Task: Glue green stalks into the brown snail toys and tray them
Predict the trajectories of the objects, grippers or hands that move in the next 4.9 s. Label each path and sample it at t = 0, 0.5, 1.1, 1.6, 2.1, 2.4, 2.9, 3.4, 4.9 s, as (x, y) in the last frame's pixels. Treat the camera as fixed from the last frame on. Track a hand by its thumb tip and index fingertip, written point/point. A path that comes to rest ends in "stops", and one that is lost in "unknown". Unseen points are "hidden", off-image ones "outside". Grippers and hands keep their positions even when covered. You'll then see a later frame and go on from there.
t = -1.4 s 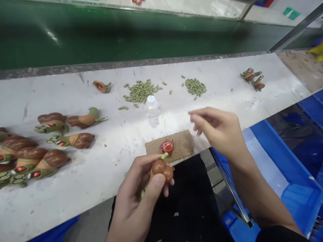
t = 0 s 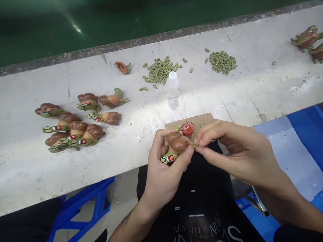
brown and green snail toy: (174, 147) (177, 154) (179, 153) (178, 153) (178, 151) (178, 151) (173, 154) (187, 152) (183, 153)
small green stalk: (178, 129) (186, 140) (184, 140) (183, 139) (182, 138) (182, 138) (177, 139) (191, 136) (193, 137)
small green stalk: (194, 146) (193, 149) (195, 131) (195, 131) (195, 131) (196, 131) (212, 128) (205, 144) (197, 147)
left hand: (193, 143)/(181, 139) (194, 150)/(182, 144) (184, 149)/(182, 146) (183, 147)/(181, 146) (181, 146)/(181, 144) (180, 146)/(180, 144) (183, 151)/(175, 143) (204, 159)/(196, 148) (197, 157)/(194, 152)
right hand: (198, 147)/(199, 152) (190, 154)/(193, 151) (201, 134)/(189, 134) (202, 133)/(189, 135) (199, 133)/(195, 134) (197, 132)/(196, 133) (211, 129)/(213, 131) (200, 145)/(204, 144) (198, 148)/(197, 153)

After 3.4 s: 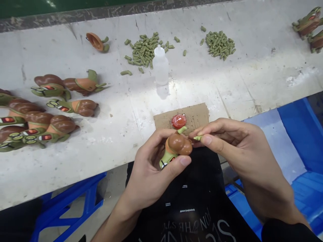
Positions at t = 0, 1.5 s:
small green stalk: (197, 138) (188, 142)
left hand: (196, 156)/(187, 143) (188, 154)/(184, 148)
right hand: (192, 140)/(196, 139) (189, 143)/(187, 149)

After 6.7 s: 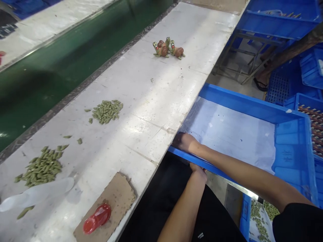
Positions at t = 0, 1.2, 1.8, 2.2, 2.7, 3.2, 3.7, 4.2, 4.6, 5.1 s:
small green stalk: hidden hidden hidden (49, 182) outside outside outside outside outside outside
left hand: (195, 150)/(197, 152) outside outside outside outside outside outside outside outside outside
right hand: (170, 145)/(172, 141) (73, 163)/(63, 167) (71, 172)/(70, 178) (44, 193)/(59, 179) unknown

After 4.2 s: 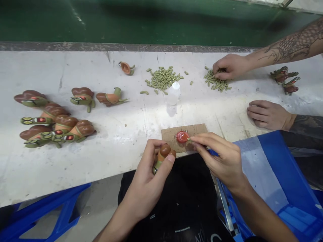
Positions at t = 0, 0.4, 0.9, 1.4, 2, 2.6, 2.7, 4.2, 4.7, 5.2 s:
brown and green snail toy: (164, 157) (166, 156) (166, 155) (167, 155) (185, 159) (190, 162) (191, 162) hidden hidden (181, 151)
small green stalk: (188, 139) (189, 139) (191, 139) (196, 139) (199, 146) (200, 151) (200, 153) hidden hidden (186, 129)
left hand: (170, 150)/(167, 152) (173, 151)/(171, 153) (175, 149)/(170, 150) (175, 150)/(173, 149) (194, 157)/(198, 149) (197, 162)/(204, 158) (198, 163)/(205, 160) unknown
right hand: (195, 142)/(188, 142) (195, 142)/(188, 141) (193, 140)/(191, 141) (197, 140)/(196, 140) (199, 145)/(199, 145) (200, 151)/(199, 157) (201, 152)/(201, 160) (204, 80)/(208, 77) (203, 81)/(205, 80) (227, 69)/(222, 77)

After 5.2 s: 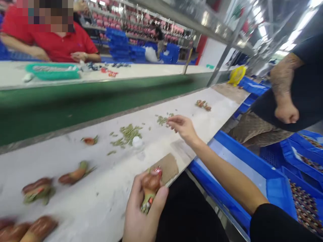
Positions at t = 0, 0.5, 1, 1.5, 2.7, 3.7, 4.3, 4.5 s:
brown and green snail toy: (150, 188) (165, 167) (166, 205) (153, 205) (152, 202) (149, 199) (154, 195) (152, 197)
small green stalk: (151, 170) (163, 152) (169, 188) (154, 193) (152, 189) (146, 184) (150, 182) (149, 182)
small green stalk: hidden (180, 158) (176, 192) (165, 177) (162, 177) (165, 172) stops
left hand: (165, 180)/(156, 179) (178, 158)/(172, 164) (173, 199)/(171, 195) (153, 203)/(154, 195) (150, 201)/(153, 195) (154, 193)/(153, 194) (158, 192)/(156, 192) (157, 193)/(155, 194)
right hand: (164, 120)/(165, 123) (180, 155)/(183, 152) (174, 196)/(175, 195) (168, 178)/(163, 178) (167, 178)/(161, 182) (164, 173)/(165, 174) (162, 175)/(164, 176) (162, 175)/(163, 175)

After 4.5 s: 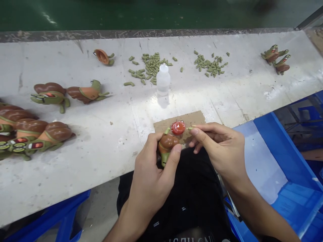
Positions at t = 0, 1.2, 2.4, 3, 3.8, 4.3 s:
brown and green snail toy: (167, 147) (173, 151) (178, 157) (186, 159) (195, 169) (208, 173)
small green stalk: (168, 130) (171, 133) (178, 142) (187, 145) (199, 161) (211, 168)
small green stalk: (190, 128) (217, 125) (207, 141) (202, 148) (208, 159) (220, 164)
left hand: (174, 146)/(172, 146) (181, 149)/(180, 145) (188, 156)/(187, 146) (200, 162)/(196, 152) (205, 173)/(205, 161) (213, 174)/(220, 165)
right hand: (187, 128)/(188, 130) (210, 131)/(210, 129) (206, 138)/(207, 139) (198, 149)/(203, 147) (212, 159)/(208, 166) (226, 165)/(218, 168)

